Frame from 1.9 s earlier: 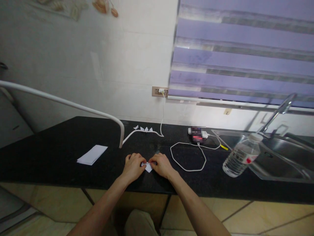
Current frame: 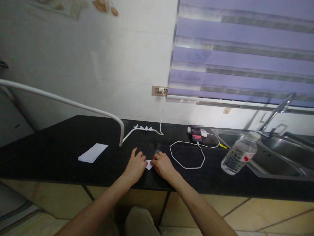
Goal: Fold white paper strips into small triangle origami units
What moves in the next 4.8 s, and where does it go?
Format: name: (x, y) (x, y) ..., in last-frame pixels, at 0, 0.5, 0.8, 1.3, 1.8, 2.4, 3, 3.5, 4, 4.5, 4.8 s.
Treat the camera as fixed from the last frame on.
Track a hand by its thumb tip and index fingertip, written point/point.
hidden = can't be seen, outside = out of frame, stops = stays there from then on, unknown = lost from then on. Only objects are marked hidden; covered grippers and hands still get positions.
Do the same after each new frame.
folded white paper piece: (149, 165) (149, 165) (149, 164) (150, 164) (146, 164) (149, 165) (149, 164) (148, 166) (147, 166) (149, 162) (148, 156)
left hand: (146, 164)/(146, 167) (146, 166)/(146, 168) (144, 167)/(147, 167) (144, 169)/(147, 167) (140, 169)/(142, 166) (146, 170)/(147, 166) (145, 170)/(146, 166) (143, 171)/(145, 166) (142, 168)/(141, 166) (144, 161)/(143, 157) (147, 156)/(145, 153)
right hand: (153, 163)/(153, 165) (154, 164)/(152, 167) (155, 165)/(153, 167) (159, 163)/(155, 163) (155, 167)/(150, 167) (157, 167)/(154, 167) (160, 166)/(155, 165) (152, 165)/(154, 161) (153, 165)/(153, 162) (153, 162)/(153, 162) (151, 158)/(152, 160)

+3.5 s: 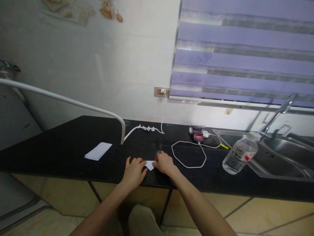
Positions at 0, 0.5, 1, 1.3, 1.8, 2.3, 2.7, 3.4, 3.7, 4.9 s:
folded white paper piece: (150, 165) (149, 165) (151, 160) (151, 155) (152, 159) (151, 157) (152, 162) stops
left hand: (146, 169)/(148, 164) (145, 166)/(144, 164) (147, 160)/(145, 156) (150, 155)/(147, 152) (150, 157)/(150, 154) (148, 152)/(150, 152) (148, 161)/(149, 160) (148, 160)/(150, 162) (150, 160)/(149, 164) (148, 165)/(149, 166)
right hand: (154, 163)/(156, 160) (155, 164)/(155, 161) (156, 161)/(156, 161) (153, 157)/(154, 159) (159, 157)/(155, 147) (156, 158)/(154, 158) (157, 161)/(155, 160) (157, 161)/(155, 161) (156, 161)/(156, 163) (160, 164)/(158, 165)

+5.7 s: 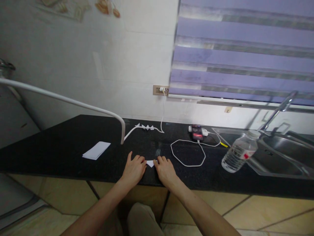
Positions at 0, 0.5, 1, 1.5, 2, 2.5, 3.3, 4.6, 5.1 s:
folded white paper piece: (151, 163) (151, 163) (151, 163) (152, 161) (152, 158) (148, 158) (148, 149) stops
left hand: (146, 165)/(148, 164) (148, 162)/(147, 159) (148, 164)/(147, 162) (151, 165)/(152, 162) (148, 159)/(151, 160) (150, 157)/(151, 158) (144, 147)/(145, 148) stops
right hand: (158, 165)/(154, 161) (158, 161)/(157, 159) (154, 164)/(155, 161) (157, 162)/(155, 162) (157, 159)/(154, 156) (154, 157)/(152, 157) (152, 146)/(151, 149) stops

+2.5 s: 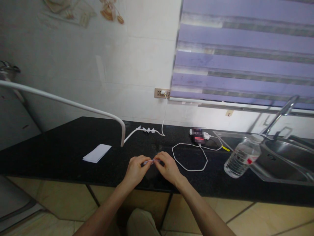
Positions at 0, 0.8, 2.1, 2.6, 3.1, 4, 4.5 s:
folded white paper piece: (150, 162) (149, 153) (151, 153) (150, 151) (150, 152) (152, 165) (152, 166)
left hand: (151, 161)/(152, 162) (146, 150)/(146, 151) (148, 149)/(149, 152) (145, 148)/(147, 150) (146, 149)/(147, 149) (148, 162)/(149, 163) (149, 166)/(150, 168)
right hand: (156, 161)/(154, 161) (153, 150)/(152, 152) (155, 150)/(152, 152) (155, 149)/(153, 152) (155, 148)/(154, 152) (156, 160)/(158, 163) (157, 167)/(153, 167)

